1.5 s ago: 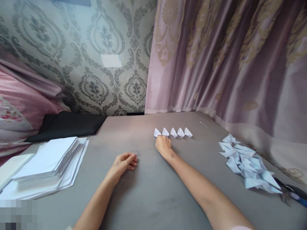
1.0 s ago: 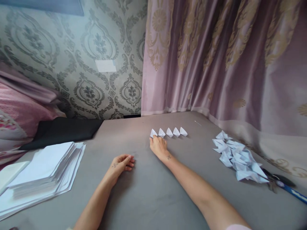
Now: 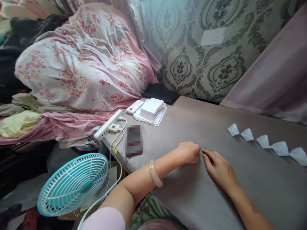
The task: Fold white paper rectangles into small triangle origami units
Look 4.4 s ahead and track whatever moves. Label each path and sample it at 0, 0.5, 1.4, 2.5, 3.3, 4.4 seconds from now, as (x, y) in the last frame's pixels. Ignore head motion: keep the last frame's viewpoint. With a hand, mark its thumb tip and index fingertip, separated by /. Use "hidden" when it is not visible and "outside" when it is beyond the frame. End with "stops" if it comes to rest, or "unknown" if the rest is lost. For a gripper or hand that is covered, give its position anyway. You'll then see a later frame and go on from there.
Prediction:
white paper sheet: (152, 105) (152, 105) (152, 105) (155, 102) (155, 103) (204, 143)
left hand: (199, 155)/(199, 157) (187, 143)/(186, 143) (158, 110)/(153, 104) (155, 105)/(153, 106) (154, 102)/(151, 102) (197, 142)/(197, 137)
right hand: (204, 156)/(201, 151) (204, 155)/(202, 151) (206, 155)/(202, 151) (206, 154)/(202, 151) (207, 155)/(202, 151) (221, 160)/(223, 152)

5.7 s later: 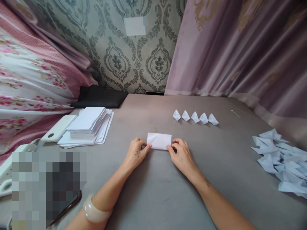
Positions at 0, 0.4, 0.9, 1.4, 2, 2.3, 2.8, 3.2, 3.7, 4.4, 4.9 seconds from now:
left hand: (151, 145)/(148, 148) (150, 142)/(148, 147) (150, 142)/(147, 148) (150, 141)/(147, 148) (150, 142)/(147, 148) (150, 142)/(147, 148) (151, 143)/(155, 143) (150, 146)/(154, 143) (147, 147)/(154, 144) (156, 149)/(156, 146) (154, 147)/(158, 147)
right hand: (168, 146)/(169, 151) (169, 144)/(169, 150) (170, 144)/(170, 151) (170, 144)/(171, 151) (170, 144)/(171, 151) (170, 143)/(171, 148) (167, 146)/(161, 146) (157, 159)/(154, 147) (161, 157)/(159, 149) (170, 149)/(166, 151) (170, 143)/(169, 138)

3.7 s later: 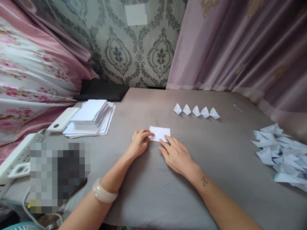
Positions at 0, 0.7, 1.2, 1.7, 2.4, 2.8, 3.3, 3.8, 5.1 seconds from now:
white paper sheet: (160, 134) (160, 134) (162, 134) (164, 139) (161, 138) (160, 134) stops
left hand: (148, 139)/(155, 136) (157, 141)/(157, 137) (155, 139)/(158, 139) (149, 142)/(158, 135) (152, 143)/(158, 141) (154, 140)/(155, 140) (153, 134)/(152, 138) (153, 134)/(151, 139) (152, 137)/(155, 134)
right hand: (161, 148)/(159, 140) (170, 141)/(166, 142) (171, 135)/(170, 130) (173, 142)/(175, 147) (168, 151)/(165, 136) (168, 141)/(165, 140) (166, 134)/(168, 140) (164, 134)/(169, 139) (154, 147)/(154, 137)

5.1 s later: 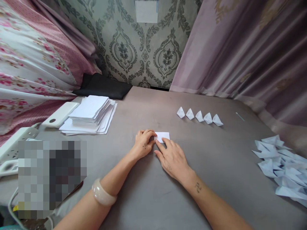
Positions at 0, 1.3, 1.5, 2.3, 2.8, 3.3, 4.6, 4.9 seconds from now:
left hand: (154, 140)/(157, 137) (152, 142)/(156, 140) (154, 144)/(160, 141) (156, 145)/(157, 145) (156, 141)/(158, 143) (156, 140)/(157, 143) (156, 141)/(160, 141) (156, 141)/(160, 140)
right hand: (157, 151)/(156, 141) (167, 142)/(162, 140) (166, 144)/(161, 141) (168, 143)/(165, 144) (168, 140)/(168, 142) (167, 139)/(168, 141) (164, 147)/(158, 143) (155, 153)/(157, 144)

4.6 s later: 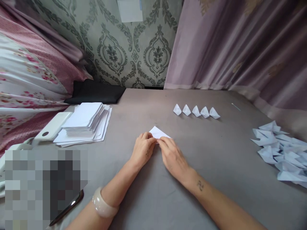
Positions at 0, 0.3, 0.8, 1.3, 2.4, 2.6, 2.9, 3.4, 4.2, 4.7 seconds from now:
left hand: (155, 141)/(159, 141) (155, 142)/(159, 140) (149, 136)/(148, 133) (151, 140)/(151, 140) (160, 142)/(159, 142) (158, 139)/(159, 141) (159, 138)/(158, 137) (159, 138)/(159, 137) (155, 136)/(156, 137) (156, 136)/(156, 137)
right hand: (163, 147)/(157, 143) (154, 154)/(156, 145) (160, 148)/(161, 142) (165, 138)/(163, 135) (174, 146)/(162, 144) (174, 146)/(162, 145) (175, 146)/(162, 145) (176, 145)/(161, 141) (172, 146)/(161, 147) (170, 146)/(160, 146)

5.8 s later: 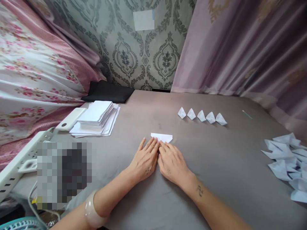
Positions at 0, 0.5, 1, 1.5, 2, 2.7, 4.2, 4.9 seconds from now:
left hand: (157, 155)/(161, 144) (156, 153)/(158, 140) (158, 138)/(161, 140) (162, 145)/(163, 146) (161, 143)/(163, 144) (160, 143)/(161, 141) (157, 139)/(159, 140) (150, 143)/(158, 144)
right hand: (161, 156)/(158, 149) (162, 155)/(157, 149) (165, 153)/(159, 150) (169, 139)/(167, 134) (168, 140)/(166, 135) (170, 138)/(168, 139) (170, 141)/(164, 142) (172, 144)/(166, 146)

